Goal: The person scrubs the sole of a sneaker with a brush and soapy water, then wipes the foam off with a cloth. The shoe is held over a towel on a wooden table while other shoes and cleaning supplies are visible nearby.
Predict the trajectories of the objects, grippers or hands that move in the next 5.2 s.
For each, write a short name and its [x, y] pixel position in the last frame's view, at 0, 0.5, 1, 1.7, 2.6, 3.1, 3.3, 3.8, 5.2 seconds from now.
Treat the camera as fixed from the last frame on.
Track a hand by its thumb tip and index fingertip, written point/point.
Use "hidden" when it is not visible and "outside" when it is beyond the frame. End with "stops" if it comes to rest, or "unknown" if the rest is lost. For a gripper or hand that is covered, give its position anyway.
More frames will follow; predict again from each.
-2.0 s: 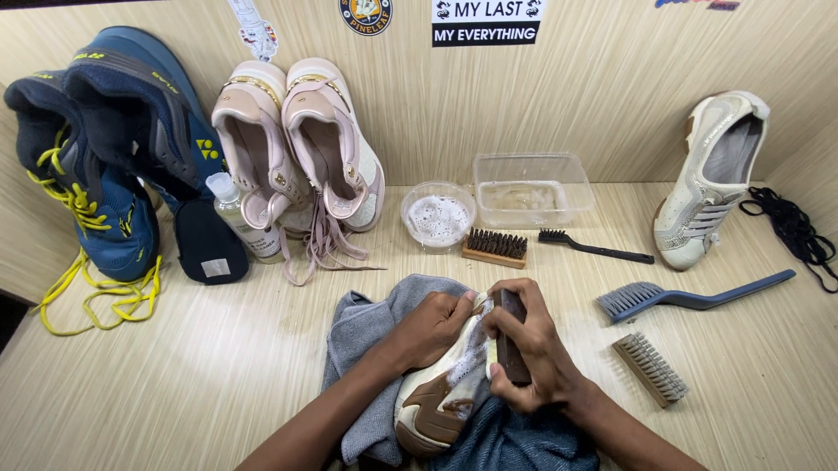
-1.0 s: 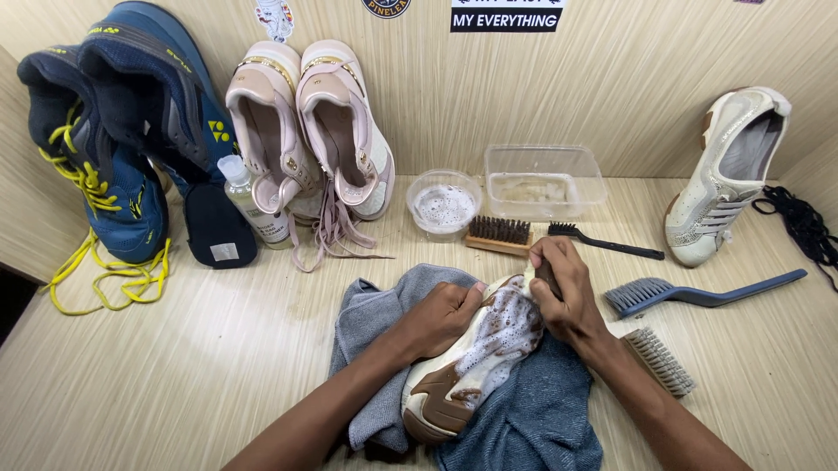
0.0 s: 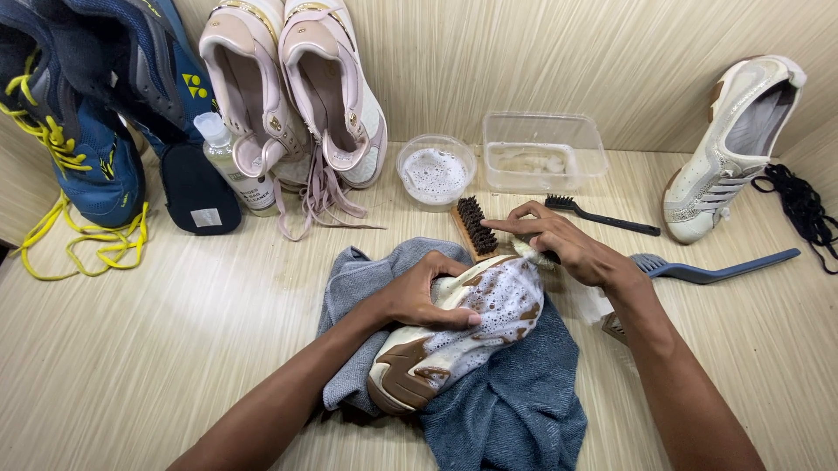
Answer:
white sneaker with brown sole: [458, 332] [458, 308] [447, 299] [441, 303] [435, 341] [444, 335] [440, 324] [442, 328] [428, 338]
dark wooden brush with white bristles: [537, 251] [538, 255] [539, 259] [522, 246] [492, 273] [501, 253] [488, 228] [500, 231] [479, 288]
light wooden brush with dark bristles: [473, 228] [467, 213] [538, 218] hidden [556, 231] stops
left hand: [483, 321]/[475, 311] [448, 294]/[454, 285] [431, 279]/[472, 213] [448, 254]/[473, 196] [464, 257]/[492, 248] [465, 249]/[496, 243] [453, 239]/[482, 245] [457, 244]/[492, 253] [459, 234]/[493, 239]
right hand: [535, 249]/[478, 221] [515, 243]/[471, 219] [527, 272]/[530, 252] [501, 253]/[510, 210] [473, 309]/[477, 260] [478, 272]/[489, 247] [468, 245]/[478, 221] [476, 256]/[489, 230] [458, 325]/[461, 285]

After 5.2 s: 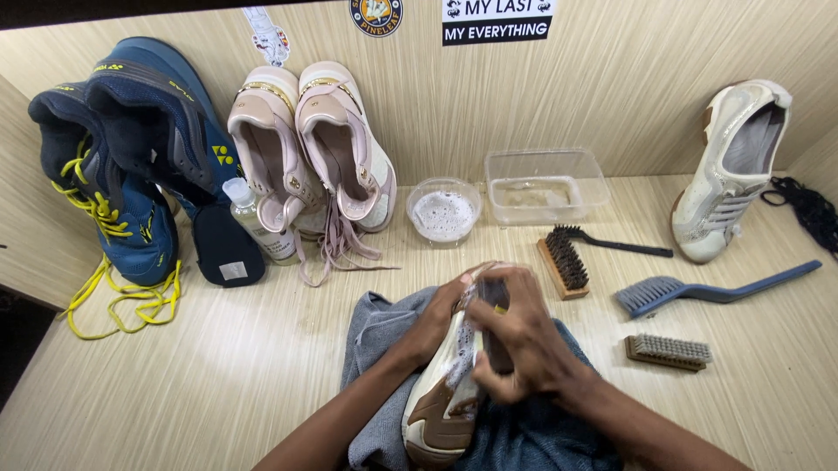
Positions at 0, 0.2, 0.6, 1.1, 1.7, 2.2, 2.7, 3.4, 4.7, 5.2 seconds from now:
white sneaker with brown sole: [448, 377] [450, 372] [455, 374] [457, 368] [458, 370] [468, 365] [467, 357] [451, 375] [451, 377] [464, 365]
dark wooden brush with white bristles: [494, 324] [497, 320] [494, 334] [509, 316] [506, 341] [529, 295] [509, 252] [497, 297] [482, 310] [519, 264]
left hand: [470, 272]/[504, 274] [469, 267]/[505, 263] [468, 275]/[501, 261] [470, 277]/[502, 258] [475, 277]/[506, 260] [472, 275]/[504, 258] [471, 279]/[504, 279] [469, 285]/[492, 309] [471, 318]/[493, 290] [469, 282]/[495, 292]
right hand: [476, 362]/[476, 322] [481, 359]/[482, 316] [476, 375]/[480, 334] [484, 351]/[495, 319] [483, 378]/[500, 342] [504, 310]/[528, 287] [488, 261]/[501, 243] [473, 330]/[482, 294] [441, 340]/[449, 288] [481, 272]/[504, 259]

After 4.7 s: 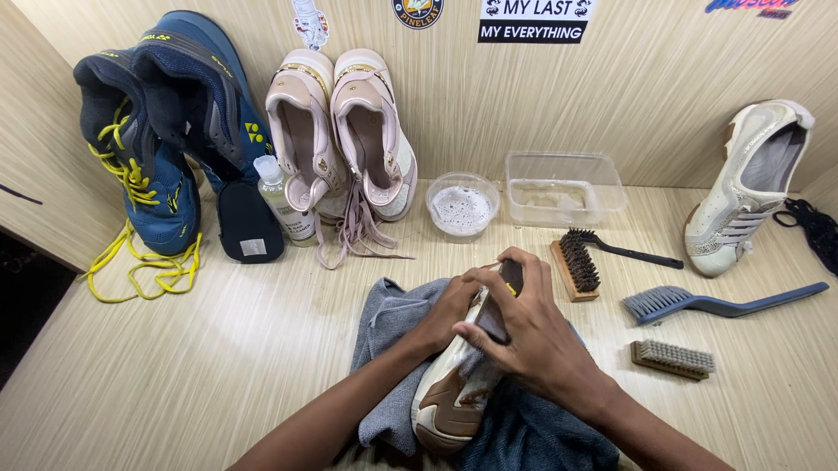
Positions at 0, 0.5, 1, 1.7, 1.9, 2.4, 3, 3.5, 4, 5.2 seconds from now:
white sneaker with brown sole: [461, 366] [472, 358] [467, 358] [477, 369] [485, 367] [474, 371] [479, 363] [476, 353] [473, 348] [465, 352]
dark wooden brush with white bristles: [498, 304] [534, 263] [526, 274] [523, 274] [537, 264] [509, 305] [530, 271] [559, 221] [543, 187] [515, 290]
left hand: [486, 310]/[506, 288] [483, 278]/[506, 290] [482, 272]/[513, 277] [493, 274]/[514, 270] [486, 282]/[495, 262] [483, 281]/[485, 262] [489, 274]/[503, 263] [493, 280]/[499, 256] [483, 276]/[494, 254] [475, 288]/[495, 258]
right hand: [455, 329]/[466, 280] [497, 267]/[519, 258] [501, 290]/[505, 252] [502, 287]/[511, 249] [516, 278]/[530, 245] [491, 334]/[498, 297] [518, 274]/[530, 252] [536, 217]/[568, 192] [530, 184]/[576, 170] [498, 310]/[495, 262]

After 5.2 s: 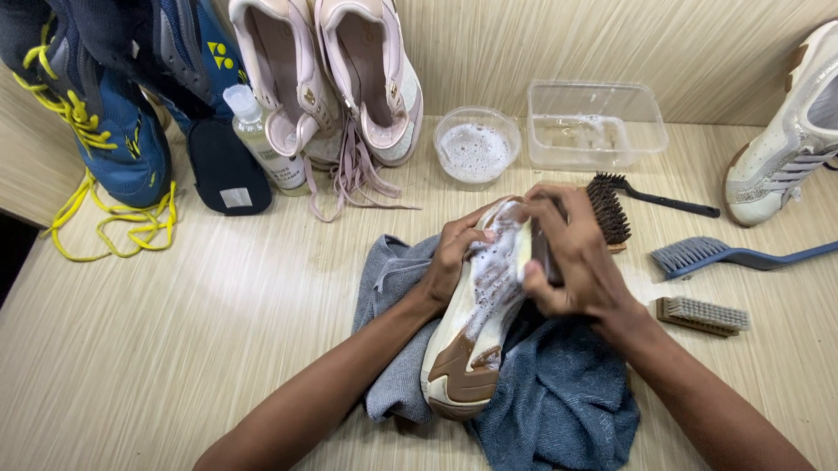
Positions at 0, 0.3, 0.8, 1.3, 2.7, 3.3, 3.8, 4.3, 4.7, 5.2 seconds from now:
white sneaker with brown sole: [477, 310] [480, 306] [479, 318] [474, 322] [479, 327] [476, 327] [474, 331] [473, 327] [482, 324] [479, 319]
dark wooden brush with white bristles: [540, 249] [551, 223] [540, 237] [531, 245] [540, 240] [543, 238] [531, 276] [542, 291] [562, 241] [545, 277]
left hand: [489, 242]/[511, 208] [487, 244]/[506, 213] [493, 249]/[515, 217] [491, 225]/[523, 251] [509, 240]/[510, 262] [502, 236]/[505, 265] [503, 230]/[508, 270] [500, 228]/[509, 266] [504, 228]/[515, 268] [496, 228]/[501, 261]
right hand: [521, 271]/[516, 215] [538, 237]/[547, 200] [525, 251]/[534, 218] [519, 260]/[526, 229] [524, 244]/[529, 233] [519, 249]/[532, 242] [504, 302]/[519, 289] [517, 312]/[530, 299] [545, 242]/[554, 235] [527, 283]/[538, 274]

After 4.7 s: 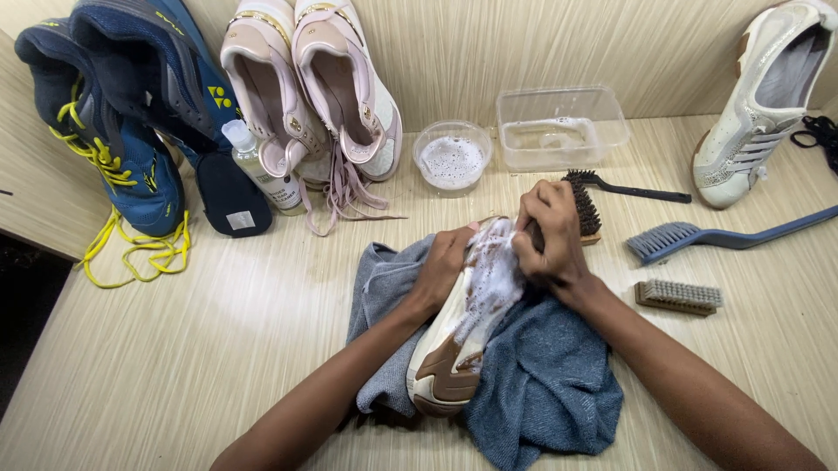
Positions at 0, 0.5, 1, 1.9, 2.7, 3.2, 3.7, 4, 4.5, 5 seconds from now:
white sneaker with brown sole: [465, 318] [463, 315] [459, 312] [459, 331] stops
dark wooden brush with white bristles: [534, 235] [520, 270] [505, 299] [508, 285] [514, 287] [510, 290] [517, 281] [525, 276] [512, 294] [518, 288]
left hand: [477, 227]/[492, 264] [473, 229]/[481, 259] [462, 208]/[496, 215] [494, 226]/[498, 269] [496, 226]/[500, 271] [495, 229]/[495, 274] stops
right hand: [518, 237]/[526, 230] [504, 277]/[515, 268] [489, 330]/[499, 316] [486, 310]/[499, 297] [496, 315]/[509, 304] [492, 320]/[505, 305] [494, 308]/[509, 300] [503, 301]/[514, 289] [492, 324]/[505, 312] [498, 312]/[508, 301]

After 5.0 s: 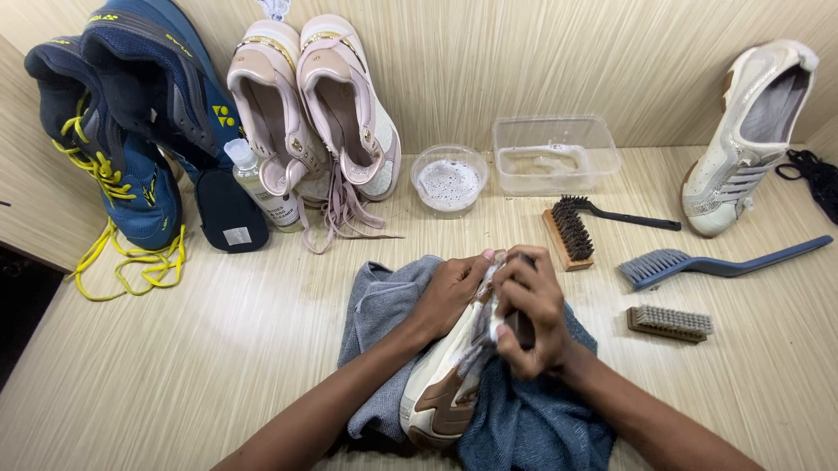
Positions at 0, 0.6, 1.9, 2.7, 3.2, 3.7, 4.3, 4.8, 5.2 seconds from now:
white sneaker with brown sole: [456, 356] [460, 331] [452, 312] [455, 304] [452, 323] [456, 307] [447, 317] [457, 305] [452, 326]
dark wooden brush with white bristles: [513, 309] [539, 248] [478, 229] stops
dark blue cloth: [534, 413] [534, 413] [511, 289] [483, 349] [496, 346] [486, 350] [488, 339] [513, 332] [508, 330]
left hand: [488, 255]/[489, 295] [471, 237]/[478, 272] [437, 222]/[479, 221] [443, 224]/[458, 259] [444, 230]/[460, 261] [444, 228]/[443, 264] [439, 227]/[454, 258] [445, 231]/[464, 259] [450, 232]/[467, 264]
right hand: [493, 333]/[503, 322] [534, 244]/[535, 241] [572, 187]/[563, 162] [423, 398]/[405, 351] [491, 254]/[476, 219] [429, 391]/[417, 369] [464, 285]/[454, 269] [434, 340]/[422, 324] [486, 236]/[477, 228]

